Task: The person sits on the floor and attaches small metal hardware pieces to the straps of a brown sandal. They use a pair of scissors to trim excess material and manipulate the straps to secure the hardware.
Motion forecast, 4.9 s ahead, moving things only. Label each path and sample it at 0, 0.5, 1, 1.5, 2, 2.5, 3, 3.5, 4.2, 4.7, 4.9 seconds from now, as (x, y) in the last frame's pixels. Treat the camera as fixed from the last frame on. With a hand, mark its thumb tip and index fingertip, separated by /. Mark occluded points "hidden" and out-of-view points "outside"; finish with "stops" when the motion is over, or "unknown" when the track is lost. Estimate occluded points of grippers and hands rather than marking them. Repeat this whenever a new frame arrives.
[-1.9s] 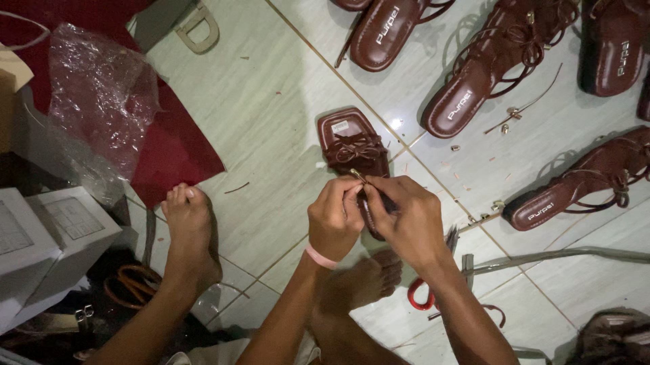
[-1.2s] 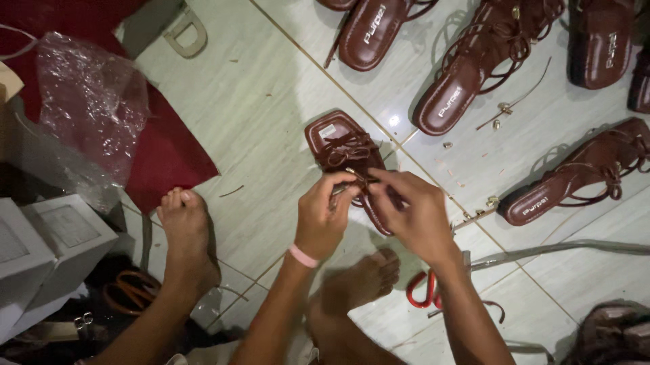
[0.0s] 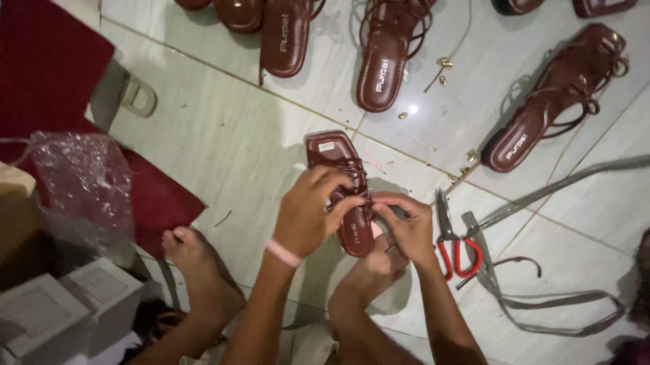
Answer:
small gold metal cord end: (443, 80) (443, 80) (443, 80) (443, 80) (443, 80) (443, 80) (443, 80) (443, 80) (443, 80) (443, 80) (460, 91)
left hand: (357, 201)/(346, 185) (365, 200)/(363, 200) (365, 215)/(365, 201) (366, 209)/(365, 201) (362, 208)/(361, 201) (364, 209)/(363, 203) (361, 207)/(362, 204) (365, 209)/(365, 200) (365, 207)/(364, 205) stops
right hand: (377, 206)/(376, 199) (417, 177)/(418, 172) (390, 186)/(389, 178) (377, 200)/(371, 195) (375, 204)/(368, 198) (373, 205)/(367, 198) (372, 210)/(374, 198) (374, 207)/(376, 202) (446, 146)/(455, 138) (456, 102)/(475, 90) (460, 97)/(466, 85)

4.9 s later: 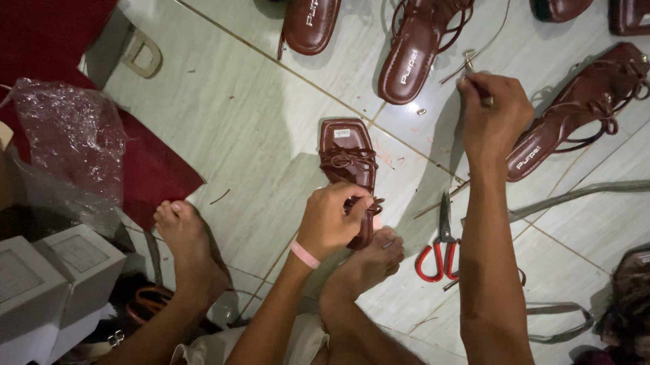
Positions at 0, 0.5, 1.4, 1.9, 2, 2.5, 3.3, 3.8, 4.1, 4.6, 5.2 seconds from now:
small gold metal cord end: (466, 80) (396, 196) (382, 202) (380, 203) (381, 202) (379, 199) stops
right hand: (467, 86)/(473, 74) (407, 190)/(403, 186) (388, 202)/(386, 197) (390, 201)/(383, 200) (389, 201)/(382, 199) (385, 199)/(380, 193) (385, 198)/(385, 191) (387, 201)/(382, 192) (387, 199)/(384, 191) stops

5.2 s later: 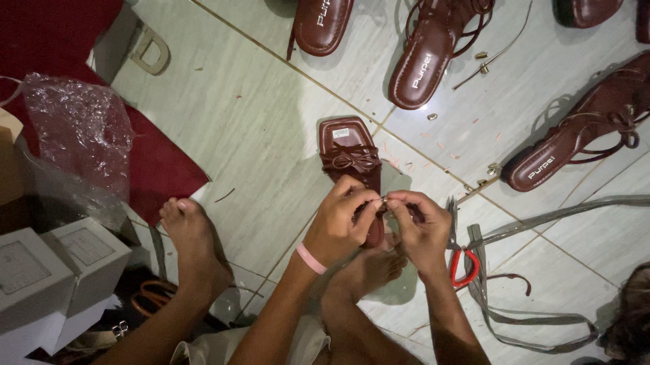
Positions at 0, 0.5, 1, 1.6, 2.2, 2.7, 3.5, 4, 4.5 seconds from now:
left hand: (377, 205)/(376, 198) (374, 205)/(376, 198) (375, 203)/(372, 197) (371, 212)/(373, 195) (370, 203)/(374, 199) (368, 202)/(372, 198) (362, 213)/(365, 210) (370, 212)/(372, 207) (369, 213)/(374, 210)
right hand: (392, 202)/(393, 195) (392, 200)/(394, 192) (393, 200)/(393, 193) (390, 202)/(391, 198) (390, 201)/(388, 197) (391, 199)/(388, 192) (380, 210)/(379, 199) stops

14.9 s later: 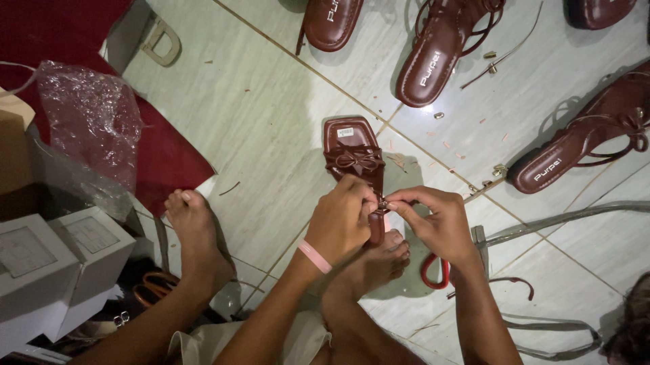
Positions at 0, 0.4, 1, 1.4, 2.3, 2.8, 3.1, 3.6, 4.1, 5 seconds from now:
small gold metal cord end: (439, 116) (439, 116) (439, 116) (439, 116) (382, 191) hidden hidden hidden hidden hidden
left hand: (367, 208)/(369, 204) (372, 207)/(373, 206) (373, 202)/(366, 188) (345, 164)/(341, 154) (369, 204)/(376, 193) (326, 161)/(327, 152) (319, 157)/(317, 146) (322, 156)/(320, 147) (336, 151)/(337, 140) (335, 150)/(334, 143)
right hand: (392, 206)/(393, 197) (389, 208)/(390, 197) (432, 186)/(436, 172) (458, 121)/(478, 106) (377, 207)/(376, 196) (444, 140)/(453, 128) (433, 133)/(438, 126) (430, 134)/(439, 127) (390, 150)/(394, 146) (382, 137)/(385, 134)

